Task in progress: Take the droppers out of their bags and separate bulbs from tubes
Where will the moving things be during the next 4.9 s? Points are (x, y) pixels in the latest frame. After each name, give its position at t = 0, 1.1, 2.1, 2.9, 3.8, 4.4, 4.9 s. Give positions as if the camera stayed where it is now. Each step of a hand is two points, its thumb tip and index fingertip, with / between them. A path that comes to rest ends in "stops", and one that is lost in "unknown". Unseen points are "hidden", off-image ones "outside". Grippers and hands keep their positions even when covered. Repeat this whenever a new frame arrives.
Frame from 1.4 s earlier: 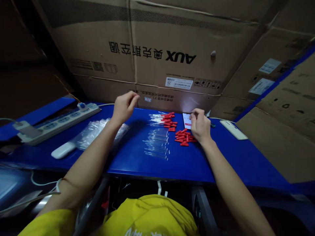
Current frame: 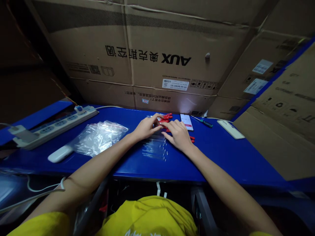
clear dropper tube: hidden hidden (160, 125) (161, 126) (160, 126) (152, 117) (156, 122)
left hand: (162, 127)/(164, 120) (156, 125)/(156, 124) (167, 128)/(165, 115) (165, 125)/(163, 127) (164, 127)/(158, 132) (155, 117)/(154, 116) (159, 122)/(158, 122)
right hand: (163, 132)/(162, 125) (177, 128)/(177, 130) (165, 130)/(163, 123) (166, 127)/(166, 125) (166, 128)/(170, 130) (176, 123)/(174, 122) (160, 136)/(160, 135)

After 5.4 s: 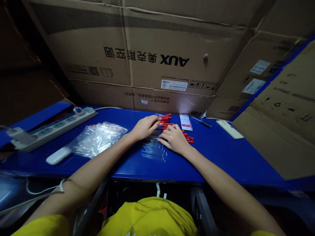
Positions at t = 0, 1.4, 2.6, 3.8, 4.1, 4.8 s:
left hand: (160, 123)/(159, 125) (158, 130)/(158, 130) (158, 126)/(159, 127) (165, 128)/(164, 127) (164, 130)/(163, 130) (163, 128)/(162, 131)
right hand: (158, 140)/(160, 138) (183, 127)/(184, 129) (178, 124)/(177, 124) (167, 128)/(167, 129) (167, 131)/(168, 132) (167, 130)/(169, 132)

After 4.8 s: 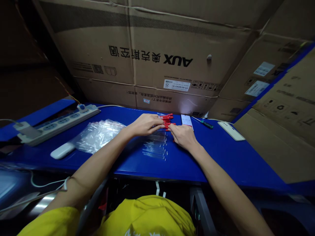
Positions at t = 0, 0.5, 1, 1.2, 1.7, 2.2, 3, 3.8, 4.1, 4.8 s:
red rubber bulb: (167, 125) (167, 125) (167, 126) (167, 127) (167, 125) hidden hidden (183, 122) (186, 126) hidden
left hand: (164, 128)/(163, 130) (164, 127)/(163, 128) (167, 130)/(163, 133) (166, 129)/(162, 131) (164, 128)/(159, 130) (160, 120)/(160, 120) (160, 124)/(160, 123) (166, 126)/(166, 125) (159, 127)/(160, 128) (160, 130)/(161, 130)
right hand: (168, 129)/(170, 131) (169, 128)/(170, 130) (167, 130)/(169, 132) (168, 130)/(169, 131) (168, 129)/(171, 131) (170, 127)/(169, 125) (160, 133)/(161, 134) (179, 124)/(180, 123) (187, 124)/(190, 127) (193, 126)/(192, 128)

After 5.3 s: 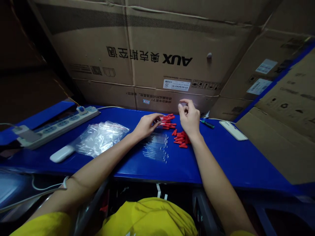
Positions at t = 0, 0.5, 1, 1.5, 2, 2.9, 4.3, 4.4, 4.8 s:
left hand: (161, 122)/(164, 117) (163, 125)/(163, 111) (162, 124)/(161, 123) (161, 128)/(158, 130) (161, 126)/(153, 132) (159, 122)/(150, 128) (157, 122)/(147, 128) stops
right hand: (178, 105)/(178, 103) (167, 119)/(165, 121) (164, 125)/(165, 127) (162, 127)/(165, 131) (162, 126)/(166, 130) (163, 123)/(165, 127) (163, 123)/(163, 126) stops

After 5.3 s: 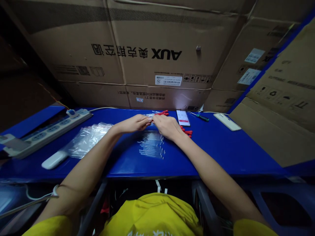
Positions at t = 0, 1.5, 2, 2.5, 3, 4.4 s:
red rubber bulb: hidden hidden hidden hidden (156, 117) (155, 108)
left hand: (153, 120)/(145, 127) (149, 120)/(140, 126) (147, 118)/(139, 124) (152, 119)/(152, 122) (152, 122)/(152, 124) (157, 114)/(161, 114)
right hand: (154, 121)/(155, 123) (154, 121)/(155, 122) (154, 120)/(155, 122) (156, 120)/(156, 119) (161, 124)/(155, 121) (158, 116)/(155, 119)

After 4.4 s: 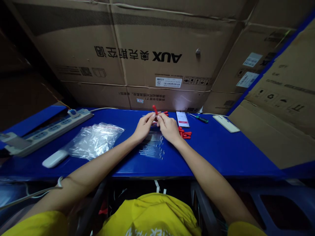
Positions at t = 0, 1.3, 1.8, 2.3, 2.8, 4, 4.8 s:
red rubber bulb: (155, 109) (158, 130) (160, 129) (177, 119) hidden hidden hidden
clear dropper tube: (157, 119) (153, 130) (154, 128) (143, 114) (146, 113) (148, 116) (153, 122)
left hand: (156, 115)/(160, 115) (157, 129)/(151, 132) (156, 128)/(150, 131) (141, 114)/(138, 119) (148, 106)/(146, 107) (149, 114)/(151, 112) (159, 120)/(156, 123)
right hand: (158, 116)/(155, 120) (157, 131)/(160, 130) (160, 130)/(165, 130) (176, 119)/(180, 120) (151, 122)/(152, 123) (155, 129)/(154, 130) (159, 124)/(154, 119)

